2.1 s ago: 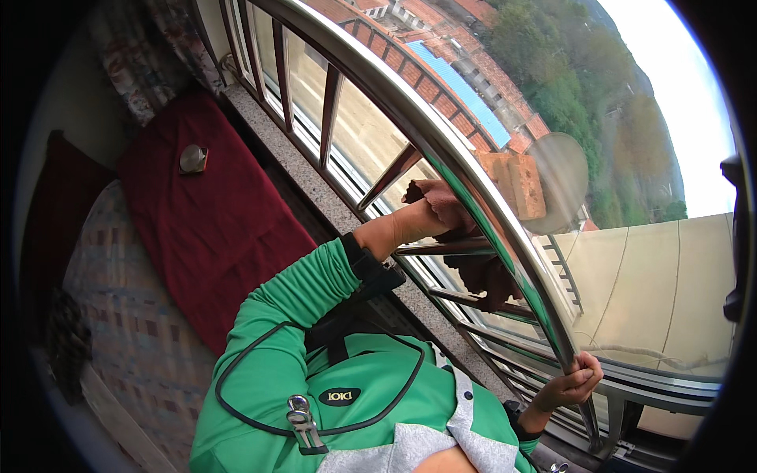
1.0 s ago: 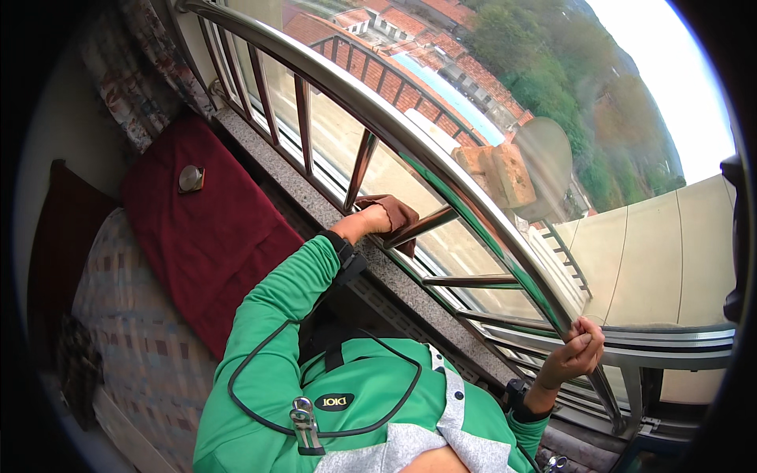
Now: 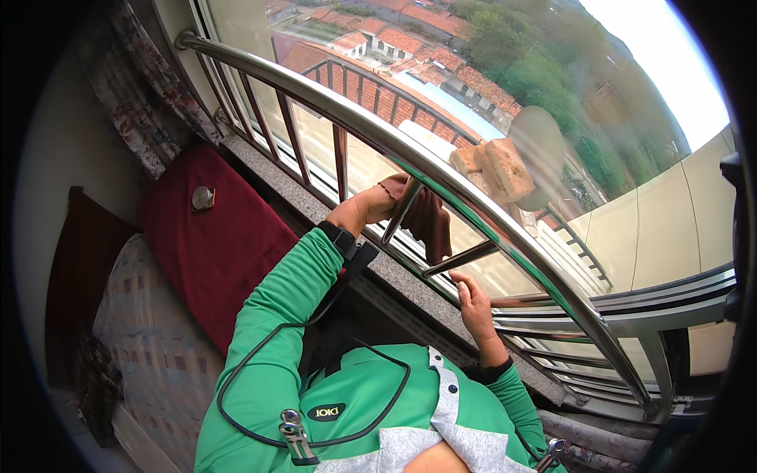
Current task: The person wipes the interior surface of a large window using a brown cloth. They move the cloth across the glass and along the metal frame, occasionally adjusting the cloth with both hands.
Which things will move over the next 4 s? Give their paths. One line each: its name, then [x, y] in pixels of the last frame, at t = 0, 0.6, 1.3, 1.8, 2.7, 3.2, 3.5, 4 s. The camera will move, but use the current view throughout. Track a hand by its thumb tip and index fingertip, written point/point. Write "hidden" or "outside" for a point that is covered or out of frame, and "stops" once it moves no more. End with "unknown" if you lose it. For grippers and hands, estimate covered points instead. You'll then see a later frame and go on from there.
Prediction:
brown cloth: [423, 213] [431, 230] [437, 234] [432, 230] [447, 236] [510, 219] [460, 270] [515, 229]
left hand: [422, 184]/[428, 193] [419, 218]/[432, 216] [417, 214]/[424, 220] [425, 207]/[431, 210] [416, 208]/[412, 202] [412, 209]/[409, 202] [418, 213]/[403, 207] [413, 207]/[403, 205]
right hand: [456, 283]/[446, 281] [431, 260]/[423, 261] [438, 250]/[434, 234] [428, 230]/[431, 204] [475, 233]/[462, 228] [536, 248]/[519, 224] [494, 264]/[482, 245] [538, 259]/[523, 228]

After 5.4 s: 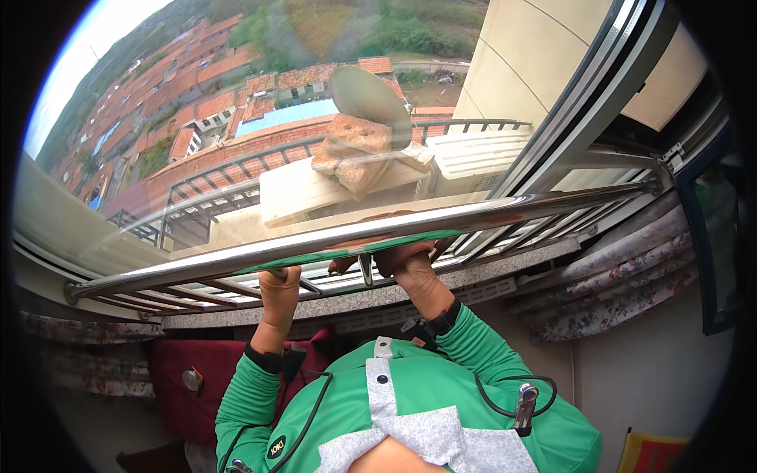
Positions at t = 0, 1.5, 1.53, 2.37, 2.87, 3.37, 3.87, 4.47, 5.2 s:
brown cloth: [396, 251] [427, 259] [428, 258] [471, 204] [478, 198] [481, 225] [480, 222] [487, 229] [489, 223]
left hand: [295, 262]/[285, 279] [290, 264]/[289, 273] [290, 264]/[288, 273] [283, 314]/[280, 299] [372, 243]/[368, 212] [386, 234]/[379, 213] [385, 233]/[377, 215] [382, 232]/[375, 215] [428, 193]/[407, 186]
right hand: [404, 230]/[392, 227] [414, 260]/[420, 259] [415, 264]/[422, 260] [473, 207]/[460, 198] [485, 189]/[457, 195] [453, 220]/[458, 195] [450, 203]/[469, 179] [451, 214]/[458, 196] [467, 197]/[469, 188]

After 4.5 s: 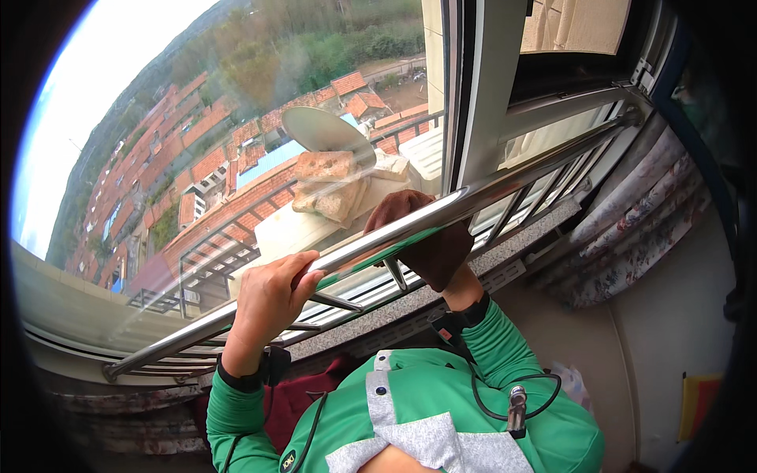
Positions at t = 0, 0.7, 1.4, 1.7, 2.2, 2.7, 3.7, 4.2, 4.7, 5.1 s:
brown cloth: [426, 239] [423, 234] [415, 200] [425, 202] [415, 198] [397, 230] [406, 236] [384, 223] [385, 220] [385, 200]
left hand: [319, 273]/[312, 258] [353, 224]/[337, 221] [374, 188]/[353, 190] [385, 187]/[369, 188] [376, 164]/[352, 172] [351, 209]/[327, 218] [355, 215]/[335, 218] [328, 197]/[303, 206] [331, 182]/[312, 192] [360, 148]/[334, 157]
right hand: [381, 237]/[386, 215] [388, 216]/[390, 205] [450, 177]/[392, 172] [436, 187]/[379, 183] [407, 177]/[366, 171] [385, 240]/[368, 218] [383, 250]/[365, 220] [376, 242]/[355, 210] [408, 258]/[394, 234] [462, 257]/[455, 267]

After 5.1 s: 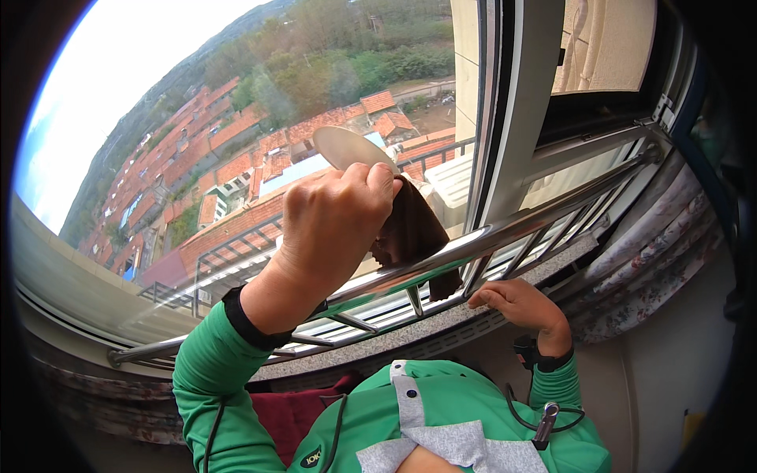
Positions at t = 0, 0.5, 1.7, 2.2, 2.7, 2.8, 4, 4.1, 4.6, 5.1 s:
brown cloth: [414, 234] [418, 209] [440, 220] outside [427, 225] [424, 230] [438, 215] [468, 202] [305, 260] [283, 277]
left hand: [394, 183]/[369, 189] [396, 182]/[382, 184] [401, 267]/[406, 259] [309, 106]/[308, 83] [372, 273]/[371, 266] [375, 273]/[375, 266] [425, 257]/[421, 239] [459, 248]/[450, 228] [297, 289]/[288, 277] [276, 293]/[270, 290]
right hand: [480, 289]/[471, 299] [400, 252]/[396, 257] [413, 236]/[412, 226] [357, 69]/[355, 52] [448, 231]/[457, 222] [438, 236]/[446, 226] [440, 220]/[446, 220] [467, 203]/[470, 205] [306, 271]/[315, 265] [282, 292]/[298, 288]

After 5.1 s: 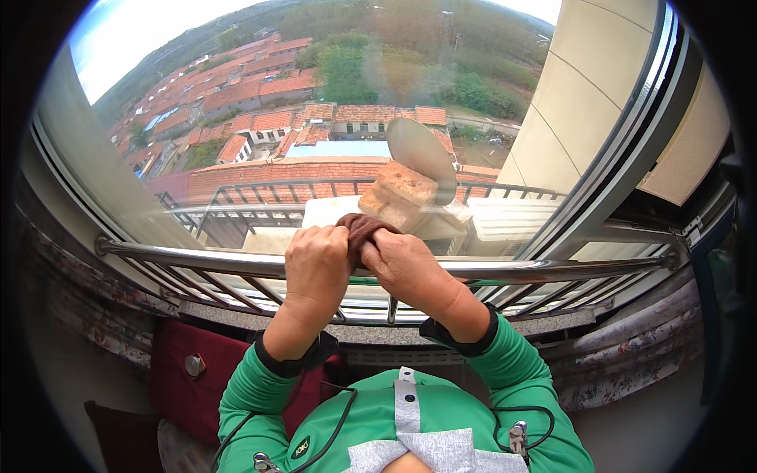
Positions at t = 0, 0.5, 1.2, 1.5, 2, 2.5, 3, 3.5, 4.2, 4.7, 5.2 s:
brown cloth: [363, 234] [483, 227] [303, 217] [309, 218] [230, 220] [232, 220] [221, 221] [259, 220] [244, 223] [244, 219] [255, 221]
left hand: [347, 247]/[342, 242] [469, 254]/[460, 235] [313, 239]/[282, 201] [326, 229]/[288, 202] [236, 223]/[216, 213] [236, 214]/[219, 208] [227, 213]/[211, 210] [256, 214]/[236, 212] [246, 213]/[227, 213] [250, 218]/[234, 214] [257, 222]/[233, 213]
right hand: [362, 248]/[372, 251] [484, 230]/[477, 236] [309, 261]/[311, 243] [430, 240]/[415, 228] [498, 242]/[488, 237] [499, 243]/[489, 238] [501, 243]/[491, 237] stops

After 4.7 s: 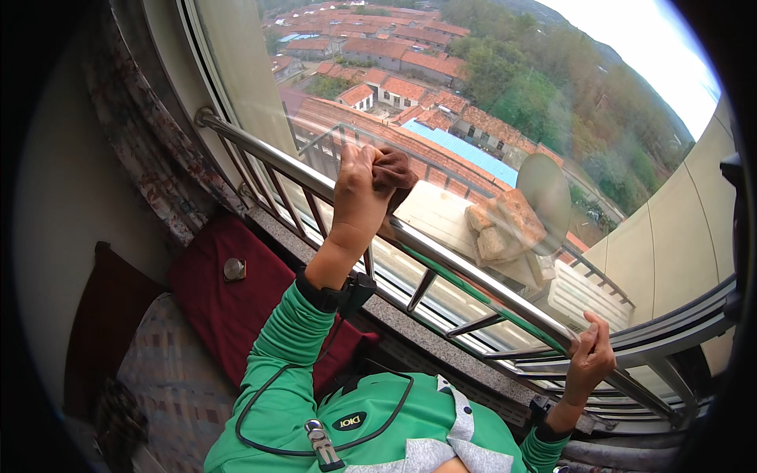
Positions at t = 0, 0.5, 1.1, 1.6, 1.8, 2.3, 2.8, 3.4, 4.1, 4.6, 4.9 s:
brown cloth: [394, 175] [402, 182] [423, 193] [431, 204] [390, 182] [431, 201] [504, 242] [334, 134] [481, 240] [283, 125] [363, 152]
left hand: [400, 177]/[387, 164] [402, 184]/[385, 162] [427, 201]/[411, 176] [429, 206]/[412, 187] [393, 176]/[372, 165] [417, 189]/[410, 170] [488, 241]/[498, 226] [328, 111]/[317, 90] [463, 237]/[477, 225] [277, 120]/[266, 105] [362, 166]/[348, 141]
right hand: [594, 327]/[588, 318] [596, 327]/[590, 317] [596, 327]/[590, 316] [598, 327]/[591, 317] [597, 327]/[591, 317] [598, 328]/[592, 319] [597, 327]/[591, 318] [597, 329]/[591, 320] [599, 332]/[593, 323] [604, 330]/[597, 323] [609, 326]/[603, 321]

